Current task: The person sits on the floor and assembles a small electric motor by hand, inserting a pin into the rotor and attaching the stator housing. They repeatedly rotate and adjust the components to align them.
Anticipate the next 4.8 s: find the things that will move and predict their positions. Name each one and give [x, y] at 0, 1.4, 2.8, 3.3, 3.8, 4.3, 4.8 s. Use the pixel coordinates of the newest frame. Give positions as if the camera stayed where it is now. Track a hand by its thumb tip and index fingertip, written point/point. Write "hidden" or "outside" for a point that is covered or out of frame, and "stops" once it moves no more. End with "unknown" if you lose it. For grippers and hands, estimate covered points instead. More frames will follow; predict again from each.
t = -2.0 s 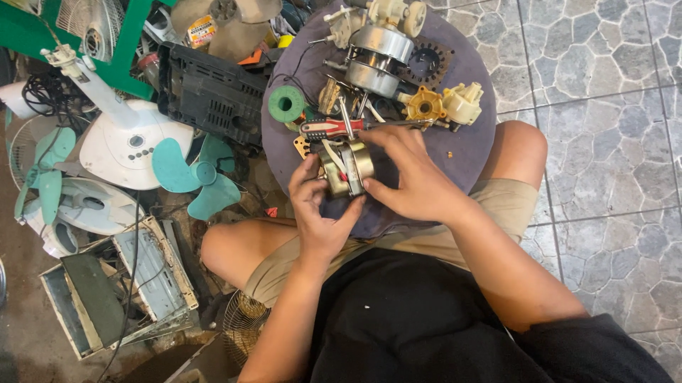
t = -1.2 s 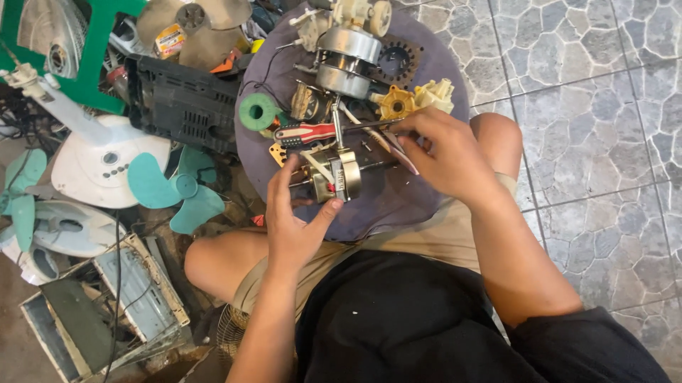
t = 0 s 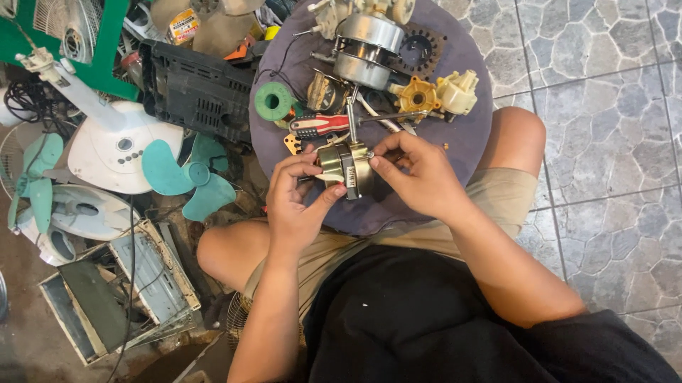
small brass-colored electric motor: [344, 169] [357, 183] stops
small thin metal bolt: [372, 155] [353, 176] [356, 180] [357, 171] [360, 162] stops
left hand: [343, 187]/[318, 174] [347, 179]/[347, 171] [345, 179]/[347, 181] [345, 172]/[343, 180] [354, 160]/[355, 156] [358, 161]/[351, 174] [359, 163]/[353, 172]
right hand: [377, 163]/[376, 152] [361, 176]/[356, 170] [364, 183]/[370, 180] [363, 176]/[362, 174] [365, 168]/[365, 161] [367, 170]/[367, 164] [370, 167]/[369, 156]

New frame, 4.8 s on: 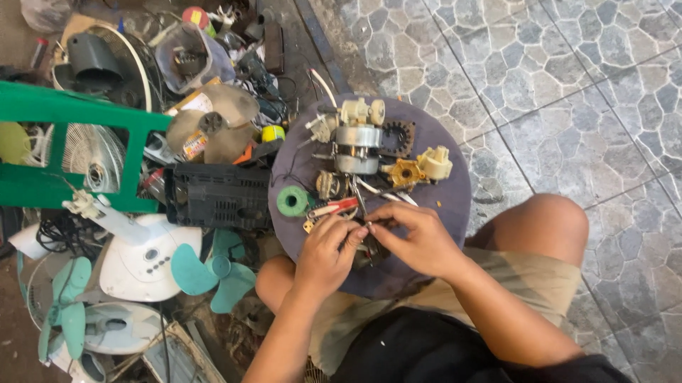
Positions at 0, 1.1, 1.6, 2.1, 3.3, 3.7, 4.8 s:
small thin metal bolt: [368, 224] [365, 225] [364, 229] [364, 224] [383, 210] [371, 218] [369, 224]
left hand: [364, 226]/[360, 234] [363, 230]/[362, 224] [357, 227]/[352, 250] [360, 224]/[358, 248] [344, 231]/[344, 226] [351, 230]/[348, 227] [365, 247]/[358, 227]
right hand: [373, 227]/[370, 219] [374, 226]/[372, 218] [370, 234]/[370, 226] [367, 228]/[371, 222] [386, 213]/[392, 205] [377, 221]/[379, 214] [376, 224]/[374, 220]

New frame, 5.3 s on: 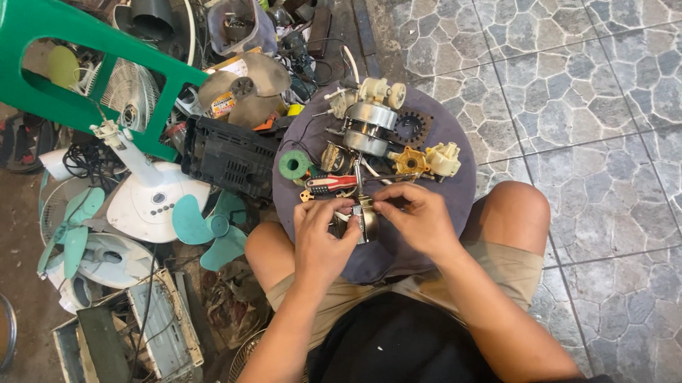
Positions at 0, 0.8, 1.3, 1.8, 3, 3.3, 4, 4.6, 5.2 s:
right hand: [376, 204]/[377, 197] [368, 209]/[366, 201] [366, 213]/[364, 196] [366, 210]/[364, 205] [365, 211]/[362, 206] [365, 210]/[364, 206] [365, 207]/[364, 197] [366, 204]/[363, 196] [367, 210]/[365, 204]

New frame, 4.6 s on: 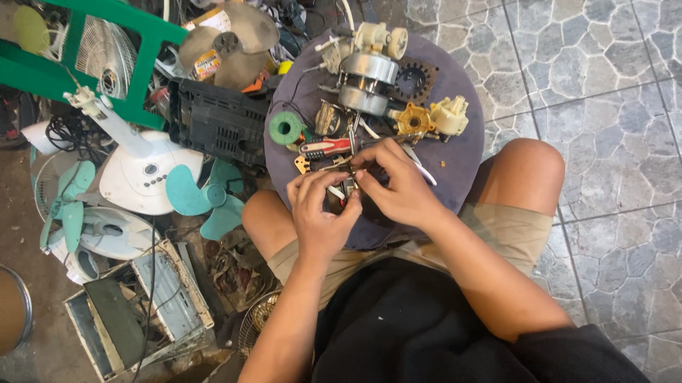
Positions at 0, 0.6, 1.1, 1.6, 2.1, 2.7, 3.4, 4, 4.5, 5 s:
left hand: [355, 191]/[345, 177] [355, 190]/[347, 177] [355, 189]/[344, 175] [354, 189]/[345, 174] [354, 188]/[343, 175] [353, 190]/[342, 177] [354, 189]/[343, 175] [356, 191]/[341, 172] [359, 193]/[341, 171] [371, 221]/[313, 193]
right hand: [359, 171]/[355, 161] [361, 177]/[358, 171] [358, 178]/[359, 175] [359, 178]/[358, 176] [355, 176]/[356, 172] [355, 177]/[353, 172] [357, 176]/[354, 173] [352, 177]/[360, 177] [358, 174]/[357, 175] [361, 215]/[352, 165]

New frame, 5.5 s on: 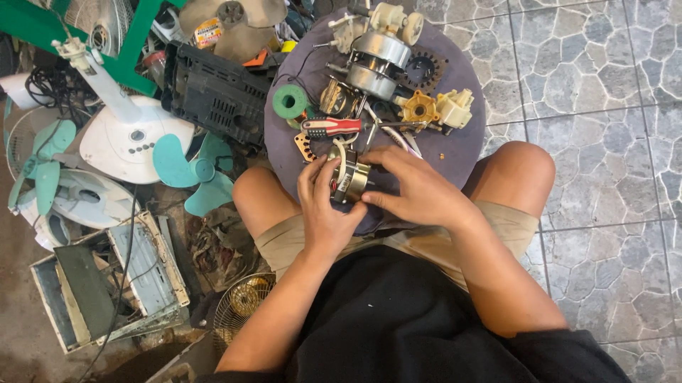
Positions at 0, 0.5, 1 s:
small brass-colored electric motor: [347, 178] [343, 173] [338, 159]
left hand: [359, 201]/[337, 159] [330, 196]/[354, 165] [319, 184]/[350, 150]
right hand: [360, 199]/[362, 159] [367, 158]/[354, 147] [365, 164]/[361, 155]

